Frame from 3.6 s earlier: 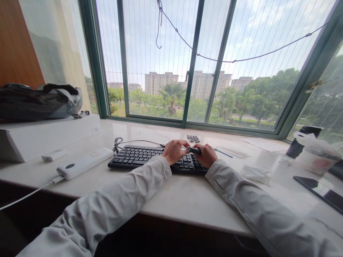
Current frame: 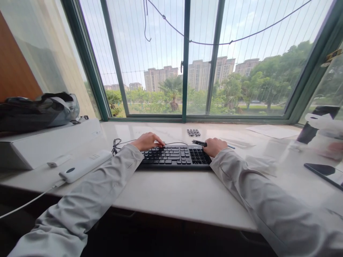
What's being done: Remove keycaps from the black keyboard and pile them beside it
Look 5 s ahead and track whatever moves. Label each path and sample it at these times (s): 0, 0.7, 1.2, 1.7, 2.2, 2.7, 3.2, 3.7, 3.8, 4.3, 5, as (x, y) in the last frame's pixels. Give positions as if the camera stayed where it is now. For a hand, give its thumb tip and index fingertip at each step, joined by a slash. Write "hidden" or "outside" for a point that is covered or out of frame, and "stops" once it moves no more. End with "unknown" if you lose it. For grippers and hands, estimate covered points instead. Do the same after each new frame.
black keycap puller tool: (201, 143) (202, 143) (202, 143) (205, 130) (210, 132) (208, 130) (195, 130) (194, 131) (194, 131) (193, 129) (190, 130)
left hand: (163, 147)/(164, 145) (162, 147)/(164, 146) (159, 147)/(162, 147) (180, 150)/(182, 149) (182, 145)/(181, 145) (185, 147)/(185, 147) stops
right hand: (204, 148)/(206, 147) (204, 148)/(206, 148) (205, 147)/(207, 148) (195, 131)/(195, 138) (201, 128)/(204, 137) (197, 127)/(200, 135) (187, 127)/(189, 133) (186, 129)/(188, 133) (186, 129)/(188, 133) (185, 128)/(189, 134) (180, 132)/(188, 138)

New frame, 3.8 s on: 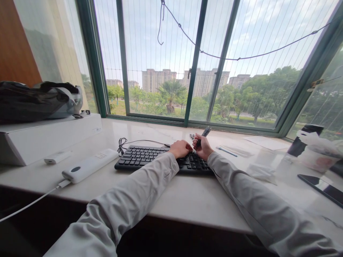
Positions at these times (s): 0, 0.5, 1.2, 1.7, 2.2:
left hand: (192, 151)/(192, 150) (192, 151)/(192, 150) (194, 152)/(190, 151) (192, 140)/(190, 140) (195, 144)/(192, 142)
right hand: (195, 134)/(197, 138) (194, 133)/(198, 140) (190, 136)/(197, 143) (193, 138)/(195, 142) (193, 142)/(193, 144)

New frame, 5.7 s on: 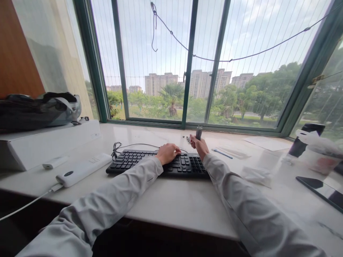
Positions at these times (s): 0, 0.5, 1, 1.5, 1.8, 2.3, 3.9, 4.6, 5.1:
black keycap puller tool: hidden (193, 138) (195, 138) (195, 138) (196, 138) (192, 136) hidden (183, 147) (182, 147)
left hand: (181, 153)/(181, 154) (182, 154)/(182, 154) (181, 155)/(183, 154) (180, 155)/(183, 154) (180, 155)/(183, 154) (181, 155)/(181, 154) (179, 148)/(177, 149) (176, 147)/(178, 145) (177, 147)/(177, 146)

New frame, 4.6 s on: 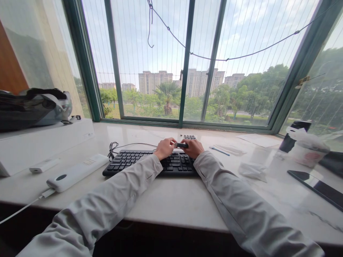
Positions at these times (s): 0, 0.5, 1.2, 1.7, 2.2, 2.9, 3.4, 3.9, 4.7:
black keycap puller tool: (182, 146) (181, 145) (181, 146) (185, 148) (185, 148) (184, 148) (184, 148) (185, 148) (196, 131)
small black keycap: (175, 145) (174, 144) (174, 145) (170, 141) hidden hidden hidden (178, 135) (178, 135)
left hand: (175, 145)/(177, 144) (176, 146)/(176, 144) (178, 147)/(175, 145) (171, 141)/(171, 140) (177, 137)/(176, 136) (179, 137)/(178, 135) (180, 136)/(178, 135) (178, 133)/(177, 131) (178, 148)/(177, 148)
right hand: (181, 147)/(181, 146) (180, 146)/(180, 147) (183, 148)/(183, 148) (190, 151)/(190, 148) (188, 151)/(187, 145) (187, 151)/(187, 146) (187, 151)/(187, 146) (188, 151)/(188, 147) (187, 130)/(191, 138)

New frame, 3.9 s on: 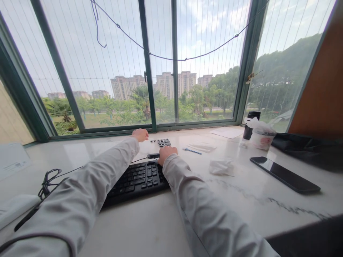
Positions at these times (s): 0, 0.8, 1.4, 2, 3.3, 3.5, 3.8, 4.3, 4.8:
black keycap puller tool: (154, 156) (160, 136) (162, 141) (162, 142) (160, 142) (162, 141) (159, 141) (159, 143) (155, 145)
left hand: (148, 139)/(147, 137) (143, 159)/(143, 159) (154, 163)/(152, 162) (152, 163)/(151, 162) (149, 164)/(149, 163) (150, 163)/(151, 162) stops
right hand: (158, 159)/(159, 153) (150, 136)/(156, 145) (155, 142)/(158, 148) (154, 143)/(157, 149) (152, 144)/(156, 150) (152, 142)/(158, 150) (149, 144)/(157, 151) (148, 148)/(156, 153) (145, 152)/(152, 156)

